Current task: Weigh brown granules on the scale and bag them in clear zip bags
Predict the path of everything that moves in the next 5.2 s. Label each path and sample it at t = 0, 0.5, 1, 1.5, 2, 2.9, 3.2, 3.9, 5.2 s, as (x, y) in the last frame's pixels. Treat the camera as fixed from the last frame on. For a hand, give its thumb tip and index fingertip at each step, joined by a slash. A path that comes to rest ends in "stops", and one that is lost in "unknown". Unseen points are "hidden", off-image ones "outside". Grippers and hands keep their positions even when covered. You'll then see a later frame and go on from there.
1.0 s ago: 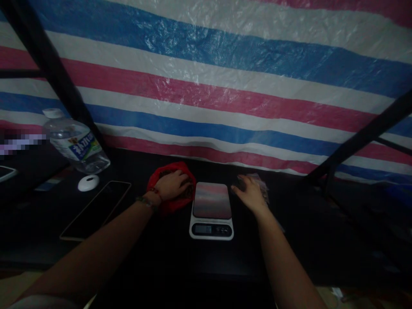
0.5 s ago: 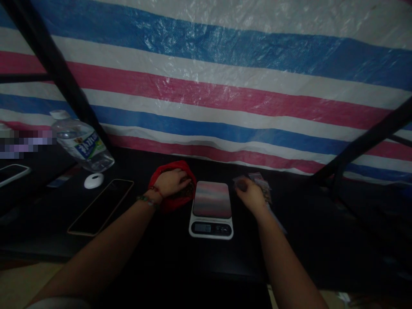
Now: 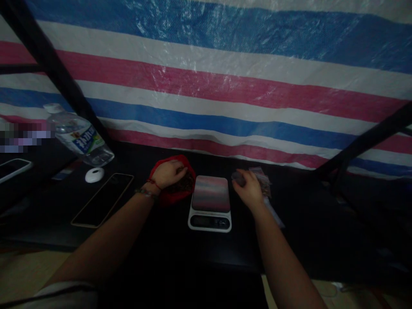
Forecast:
small clear cup: (238, 179) (227, 185) (224, 185) (219, 185) (169, 170) (170, 176) (171, 174) stops
handful of brown granules: hidden hidden hidden hidden (159, 164) (163, 167) (166, 167) (168, 167) (171, 167)
left hand: (187, 169)/(182, 172) (191, 175)/(187, 177) (192, 176)/(185, 179) (178, 159)/(177, 167) (153, 153)/(156, 160) (159, 155)/(162, 160) (163, 155)/(165, 161) (162, 153)/(167, 159) (168, 157)/(172, 160)
right hand: (236, 181)/(236, 170) (224, 187)/(222, 176) (223, 187)/(222, 176) (216, 186)/(215, 173) (166, 173)/(168, 169) (168, 183)/(169, 173) (166, 180)/(173, 176) stops

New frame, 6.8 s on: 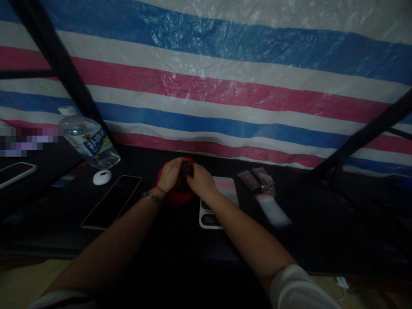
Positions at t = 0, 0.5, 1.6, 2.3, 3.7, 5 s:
small clear cup: (187, 170) (189, 169) (186, 170) (196, 166) (218, 183) (218, 183)
handful of brown granules: (187, 167) (188, 167) (185, 167) (194, 164) (219, 179) (219, 179)
left hand: (180, 159)/(188, 162) (192, 172)/(192, 159) (189, 171)/(189, 158) (191, 170)/(189, 158) (187, 178)/(189, 176) (183, 183)/(187, 181)
right hand: (188, 176)/(190, 171) (191, 175)/(191, 167) (188, 176)/(184, 166) (194, 171)/(195, 153) (236, 169)/(233, 167) (233, 168)/(229, 168)

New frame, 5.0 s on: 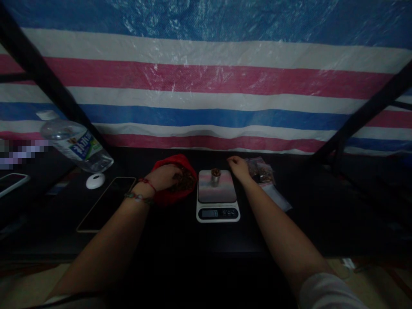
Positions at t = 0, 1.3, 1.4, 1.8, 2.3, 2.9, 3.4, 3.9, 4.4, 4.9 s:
left hand: (178, 180)/(183, 178) (180, 182)/(184, 174) (179, 180)/(182, 176) (177, 176)/(180, 176) (212, 192)/(214, 193) (213, 186)/(214, 184) (202, 184)/(201, 184) (185, 177)/(186, 172) (187, 179)/(189, 174) (183, 179)/(185, 177)

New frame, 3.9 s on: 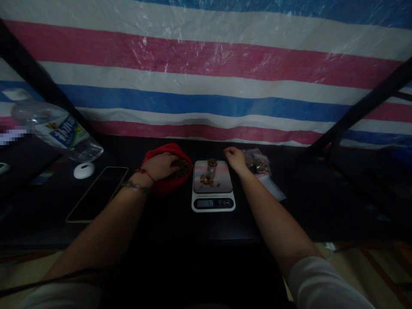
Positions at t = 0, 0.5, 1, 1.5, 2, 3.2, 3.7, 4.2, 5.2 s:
left hand: (179, 167)/(181, 162) (182, 169)/(184, 164) (177, 169)/(180, 167) (176, 163)/(178, 162) (180, 163)/(182, 162) (205, 180)/(211, 182) (205, 186)/(212, 186) (178, 165)/(178, 161) (171, 162)/(173, 161)

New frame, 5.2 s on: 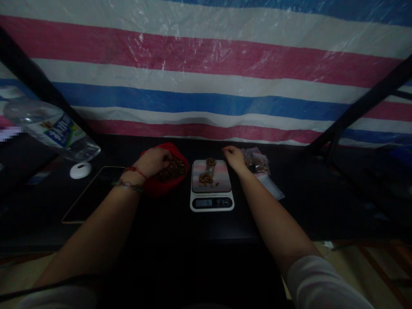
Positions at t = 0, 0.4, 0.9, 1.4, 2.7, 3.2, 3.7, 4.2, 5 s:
clear zip bag: (271, 187) (271, 187) (271, 187) (271, 187) (271, 187) (271, 187) (271, 187) (259, 184) (227, 161)
left hand: (169, 162)/(172, 161) (196, 172)/(198, 174) (205, 178)/(210, 176) (203, 174)/(213, 171) (203, 170)/(205, 167) (196, 165)/(198, 164) (194, 163)/(186, 170) (193, 163)/(186, 171) (194, 167)/(198, 161)
right hand: (225, 151)/(221, 151) (225, 151)/(221, 151) (225, 151)/(221, 151) (225, 151)/(221, 151) (225, 151)/(221, 151) (226, 151)/(221, 151) (252, 140)/(247, 139) (259, 193)/(259, 190) (238, 160)/(232, 160)

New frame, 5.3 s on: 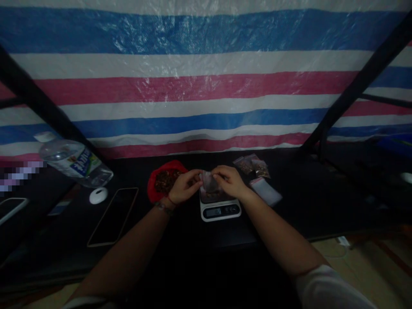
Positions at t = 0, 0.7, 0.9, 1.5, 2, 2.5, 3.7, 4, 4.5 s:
clear zip bag: (208, 181) (212, 163) (198, 166) (203, 177) (203, 177) (198, 175) (203, 187) stops
left hand: (203, 183)/(204, 175) (203, 176)/(202, 178) (205, 180)/(206, 182) (207, 185)/(208, 186) (207, 187)/(205, 192) (205, 185)/(202, 191) (210, 197)/(213, 174) (209, 196)/(213, 174) (210, 201)/(212, 180)
right hand: (213, 175)/(210, 178) (210, 186)/(207, 175) (207, 187)/(203, 175) (210, 185)/(203, 181) (211, 185)/(208, 187) (216, 183)/(215, 186) (206, 193)/(203, 185) (206, 191)/(203, 185) (205, 197)/(202, 186)

